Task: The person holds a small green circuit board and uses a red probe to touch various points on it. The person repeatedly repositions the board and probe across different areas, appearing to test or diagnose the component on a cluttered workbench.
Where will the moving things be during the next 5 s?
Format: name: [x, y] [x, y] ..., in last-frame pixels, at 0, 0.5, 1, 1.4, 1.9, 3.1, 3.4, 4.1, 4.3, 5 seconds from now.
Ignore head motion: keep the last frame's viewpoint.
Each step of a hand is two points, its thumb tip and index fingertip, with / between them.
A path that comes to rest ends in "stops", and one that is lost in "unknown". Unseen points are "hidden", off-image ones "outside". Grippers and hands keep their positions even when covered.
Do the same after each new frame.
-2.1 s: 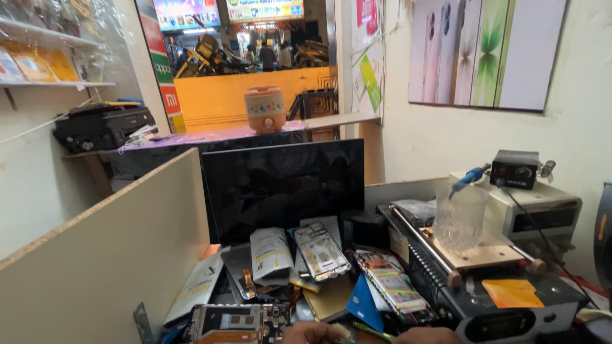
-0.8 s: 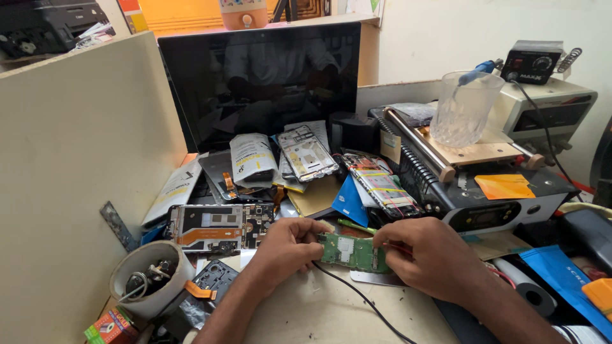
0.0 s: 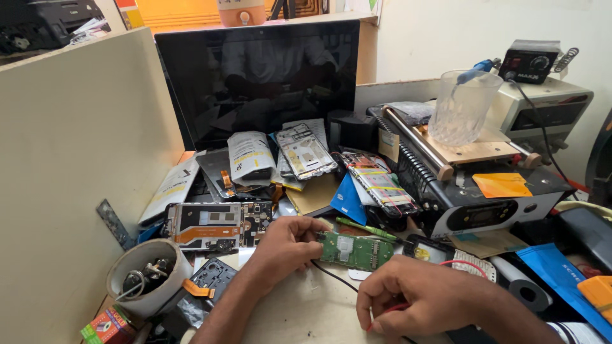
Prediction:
red test probe with lead: [392, 310] [388, 251] [379, 248] [372, 246] [370, 245] hidden hidden hidden hidden hidden
right hand: [382, 327]/[374, 330] [367, 255]/[365, 245] [365, 254]/[351, 241] [364, 252]/[349, 238] [362, 254]/[351, 239] [367, 257]/[347, 240] [367, 257]/[348, 242] [370, 262]/[349, 244] stops

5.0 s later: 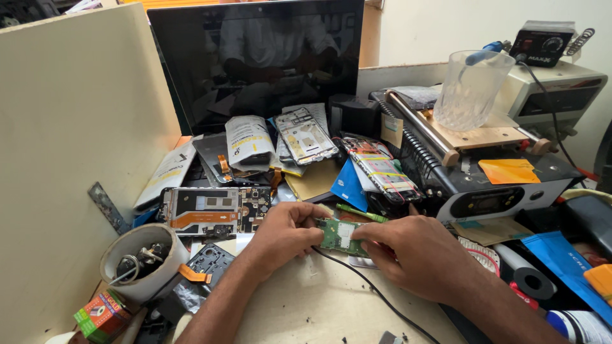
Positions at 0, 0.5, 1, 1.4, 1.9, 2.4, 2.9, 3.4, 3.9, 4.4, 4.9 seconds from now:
small green circuit board: [346, 236] [347, 237] [348, 239] [349, 237] [355, 241] [356, 241] [355, 241] [346, 232] [356, 248] stops
red test probe with lead: hidden [375, 236] [386, 233] [379, 224] [393, 225] [393, 225] [383, 239] [373, 254] [373, 250] [382, 235] [383, 232]
black test probe with lead: [315, 247] [315, 248] [316, 248] [314, 246] [315, 248] [314, 248] [314, 249] [315, 248] [326, 238] [332, 222] [329, 219]
left hand: [319, 237]/[331, 218] [320, 236]/[331, 219] [320, 236]/[332, 218] [320, 235]/[332, 217] [322, 237]/[332, 219] [321, 236]/[331, 218] [321, 236]/[331, 218] [318, 235]/[327, 215] [313, 211]/[322, 195] [309, 204]/[317, 214] [308, 201]/[306, 219]
right hand: [369, 250]/[350, 234] [365, 245]/[351, 219] [366, 236]/[359, 224] [372, 230]/[356, 211] [391, 224]/[373, 210] [378, 217]/[371, 220] [370, 219]/[367, 226] [349, 273]/[353, 250] [349, 264]/[352, 260] [356, 244]/[358, 244] [359, 238]/[362, 240]

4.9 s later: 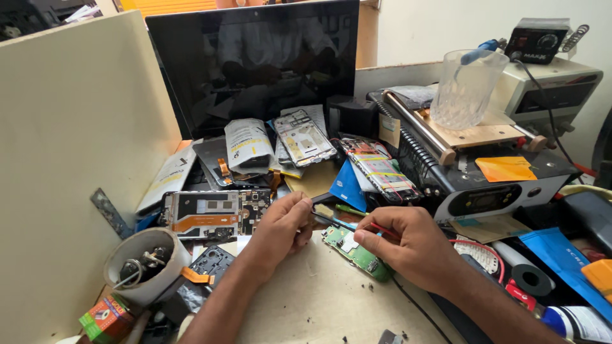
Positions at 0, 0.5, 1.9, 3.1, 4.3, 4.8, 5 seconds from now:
black test probe with lead: [329, 219] [324, 218] [336, 218] [338, 221] [337, 229] [338, 222] [338, 222]
left hand: [308, 201]/[307, 219] [302, 202]/[313, 195] [334, 229]/[341, 223] [319, 205]/[321, 223] [321, 215]/[313, 231] [318, 209]/[319, 221] [324, 210]/[324, 225]

